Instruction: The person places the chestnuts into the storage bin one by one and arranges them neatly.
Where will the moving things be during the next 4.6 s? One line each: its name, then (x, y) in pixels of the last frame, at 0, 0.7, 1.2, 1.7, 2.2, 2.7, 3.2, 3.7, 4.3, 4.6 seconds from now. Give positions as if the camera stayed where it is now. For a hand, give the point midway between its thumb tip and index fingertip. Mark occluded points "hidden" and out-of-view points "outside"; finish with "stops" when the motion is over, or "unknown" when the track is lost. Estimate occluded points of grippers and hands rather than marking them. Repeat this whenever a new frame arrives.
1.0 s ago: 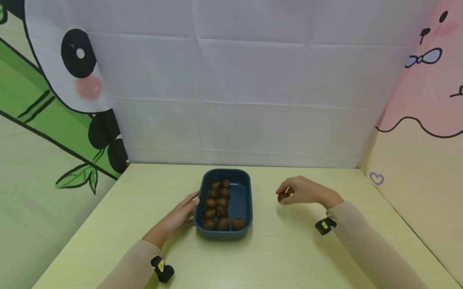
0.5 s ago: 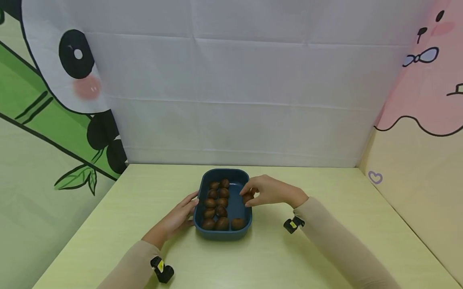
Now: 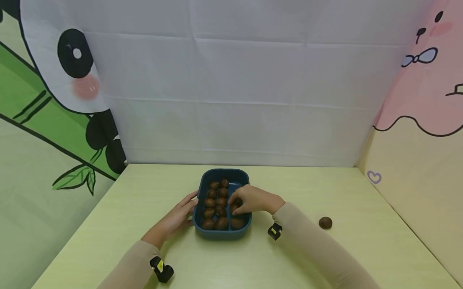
brown chestnut: (326, 222) (326, 222) (326, 222) (326, 222) (326, 222) (325, 222) (319, 220) (297, 208) (262, 196) (243, 194)
right hand: (225, 209) (225, 211) (231, 205) (263, 204) (298, 215) (312, 223) (307, 223) (285, 210) (251, 199) (232, 197)

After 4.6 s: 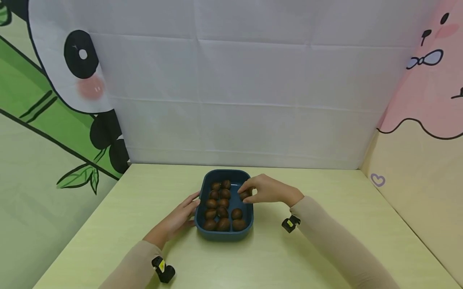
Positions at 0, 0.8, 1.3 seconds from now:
brown chestnut: (245, 195) (236, 198) (237, 198)
right hand: (234, 198) (226, 202) (225, 200)

